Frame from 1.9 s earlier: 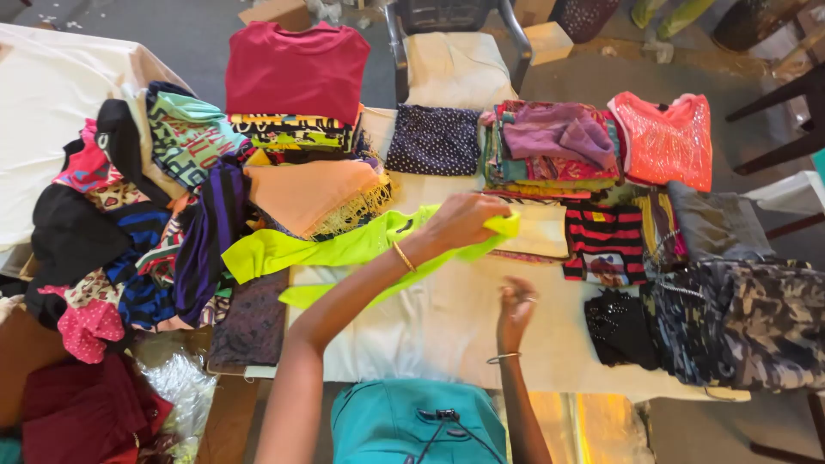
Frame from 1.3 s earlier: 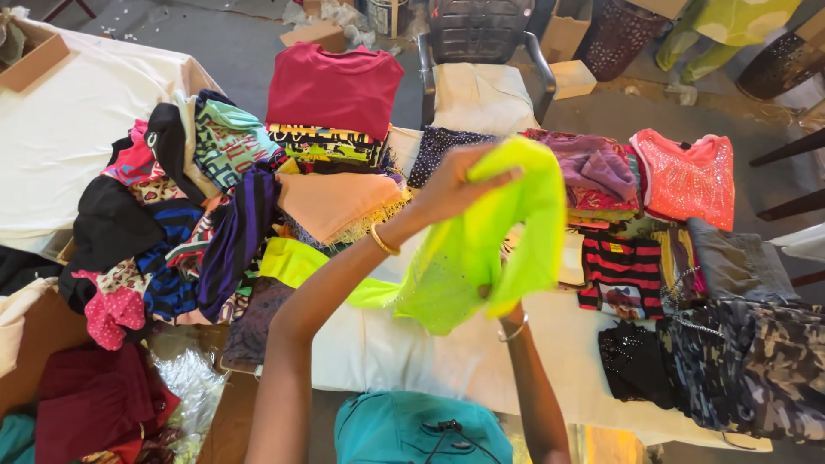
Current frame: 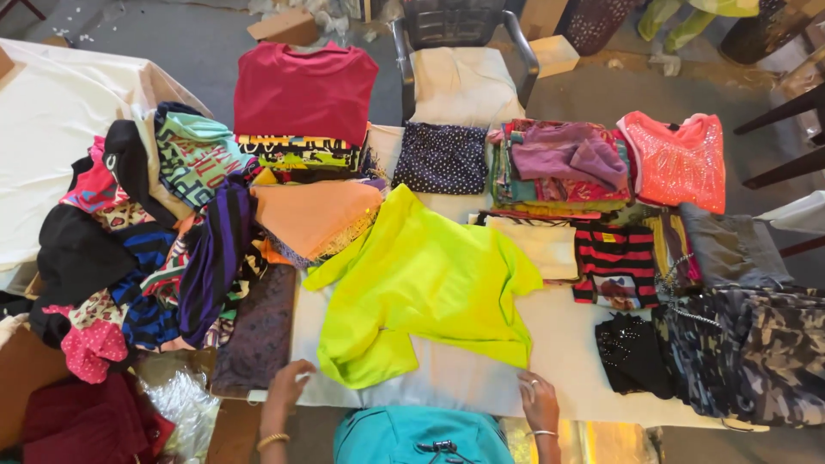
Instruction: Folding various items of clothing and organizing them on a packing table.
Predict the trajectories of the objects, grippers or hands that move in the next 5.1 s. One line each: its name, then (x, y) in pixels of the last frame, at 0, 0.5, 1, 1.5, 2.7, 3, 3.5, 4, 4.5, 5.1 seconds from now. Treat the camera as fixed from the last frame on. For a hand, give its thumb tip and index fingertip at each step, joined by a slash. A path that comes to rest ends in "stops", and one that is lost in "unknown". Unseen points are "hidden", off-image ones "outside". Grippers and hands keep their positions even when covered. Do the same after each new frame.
neon yellow-green long-sleeved shirt: (425, 284) (425, 286) (428, 333) (432, 349) (436, 274) (435, 281) (425, 286) (437, 308) (435, 310) (437, 302)
left hand: (301, 380)/(314, 371) (347, 350)/(324, 348) (310, 415)/(295, 405) (374, 271)/(368, 265) (383, 118)/(384, 106) (386, 220)/(365, 196) (346, 359)/(330, 365) (343, 384)/(333, 394) (350, 417)/(335, 409) (354, 445)/(342, 450)
right hand: (520, 385)/(520, 374) (487, 354)/(499, 332) (514, 418)/(513, 413) (527, 320)/(549, 314) (575, 243)/(583, 240) (529, 296)/(550, 291) (502, 319)/(515, 314) (549, 400)/(548, 409) (540, 402)/(542, 408) (529, 403)/(528, 400)

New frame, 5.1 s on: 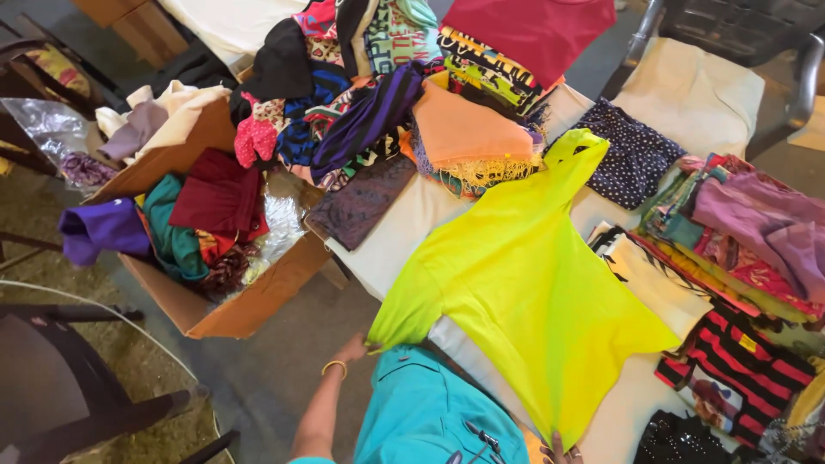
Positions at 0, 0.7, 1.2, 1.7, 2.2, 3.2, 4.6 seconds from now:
neon yellow-green long-sleeved shirt: (531, 284) (550, 280) (562, 282) (547, 287) (541, 298) (534, 285) (537, 286)
left hand: (389, 341)/(377, 338) (429, 218)/(429, 213) (450, 244)/(437, 232) (430, 246)/(425, 246) (442, 264)/(434, 254) (430, 256)/(421, 254) (429, 260)/(422, 248)
right hand: (553, 429)/(552, 426) (607, 425)/(617, 418) (607, 407)/(633, 431) (599, 432)/(602, 445) (586, 434)/(593, 451) (651, 361)/(656, 369) (585, 423)/(587, 444)

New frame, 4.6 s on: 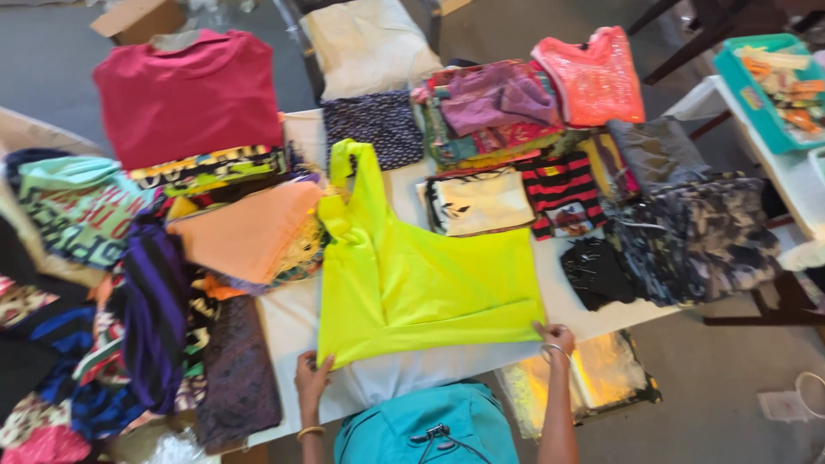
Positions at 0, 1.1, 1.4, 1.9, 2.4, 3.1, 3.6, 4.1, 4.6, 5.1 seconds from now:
neon yellow-green long-sleeved shirt: (419, 280) (408, 279) (396, 286) (405, 286) (416, 289) (419, 284) (418, 285) (418, 290) (408, 283) (421, 291)
left hand: (332, 355)/(316, 350) (338, 339)/(338, 328) (336, 340)/(334, 330) (336, 351)/(333, 342) (329, 347)/(318, 333) (339, 361)/(313, 331) (344, 255)/(342, 253) (336, 194)/(328, 172) (327, 109)/(315, 103) (320, 196)/(306, 181)
right hand: (534, 321)/(547, 330) (335, 216)/(335, 209) (394, 254)/(392, 242) (467, 327)/(471, 319) (467, 320)/(481, 302) (484, 327)/(495, 317) (485, 330)/(494, 323) (481, 342)/(491, 335) (481, 331)/(492, 324) (485, 318)/(493, 313)

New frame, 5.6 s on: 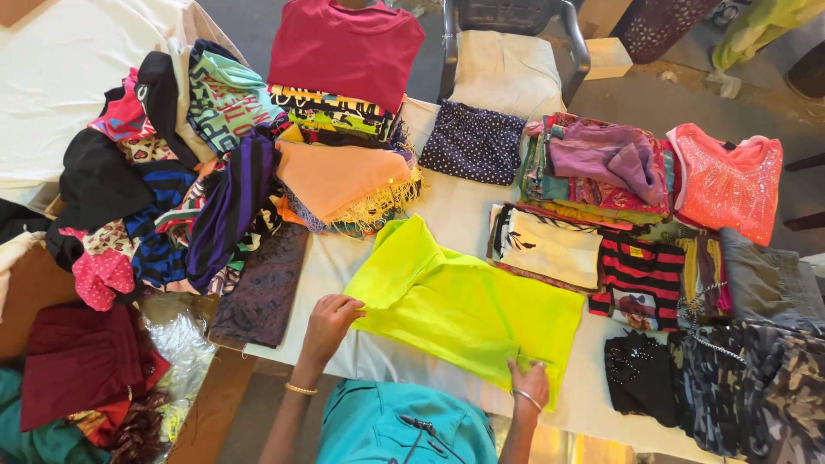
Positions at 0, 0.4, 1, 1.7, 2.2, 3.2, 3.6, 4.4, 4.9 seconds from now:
left hand: (364, 317)/(362, 306) (370, 311)/(369, 302) (387, 358)/(385, 348) (394, 252)/(386, 240) (388, 241)/(379, 245) (392, 256)/(394, 246) (387, 282)/(388, 258) (360, 288)/(337, 265) (434, 304)/(433, 285)
right hand: (509, 359)/(526, 363) (434, 295)/(434, 302) (424, 300)/(433, 288) (394, 350)/(387, 335) (418, 342)/(417, 332) (517, 309)/(520, 307) (534, 296)/(540, 292) (542, 355)/(570, 365) (529, 310)/(557, 312)

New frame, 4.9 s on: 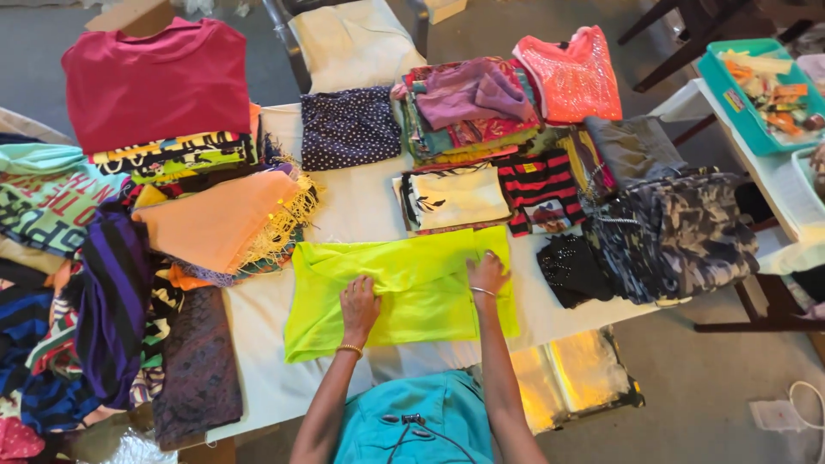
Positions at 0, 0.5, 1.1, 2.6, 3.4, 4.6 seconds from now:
neon yellow-green long-sleeved shirt: (404, 293) (405, 289) (399, 282) (354, 295) stops
left hand: (380, 296)/(371, 279) (370, 291)/(370, 284) (377, 304)/(364, 277) (303, 292)/(323, 287) (326, 309)/(305, 287) (360, 238)/(358, 222)
right hand: (468, 261)/(492, 252) (472, 255)/(486, 259) (480, 268)/(520, 273) (287, 347)/(297, 309) (375, 310)/(401, 284) (407, 237)/(408, 224)

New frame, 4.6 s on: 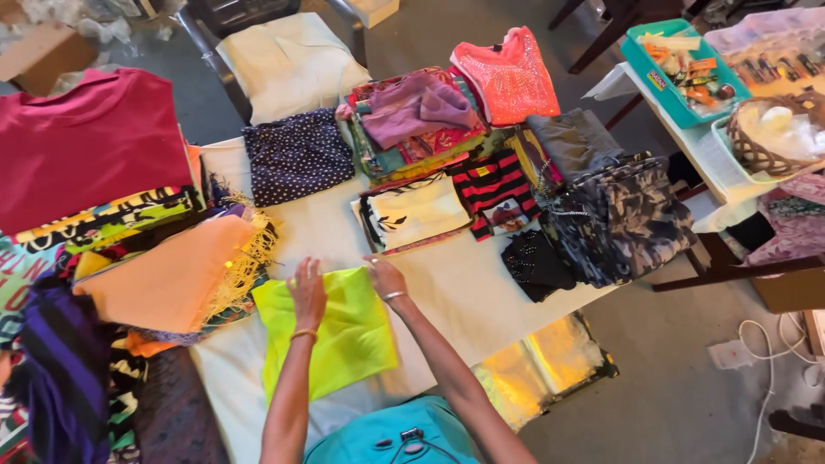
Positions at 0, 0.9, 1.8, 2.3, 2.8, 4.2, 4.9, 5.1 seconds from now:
neon yellow-green long-sleeved shirt: (329, 333) (329, 332) (311, 257) (336, 319) (339, 325) (512, 213) (518, 85) (521, 86)
left hand: (320, 275)/(316, 260) (336, 294)/(328, 270) (251, 247)/(260, 239) (279, 414)/(282, 398) (309, 376)/(279, 373) (460, 185)/(448, 162) (495, 119)/(493, 109) (500, 118)/(497, 110)
right hand: (369, 267)/(367, 253) (365, 304)/(387, 287) (363, 262)/(362, 246) (400, 386)/(388, 367) (384, 349)/(392, 350) (575, 155)/(557, 167) (559, 117)/(555, 114) (565, 115)/(561, 111)

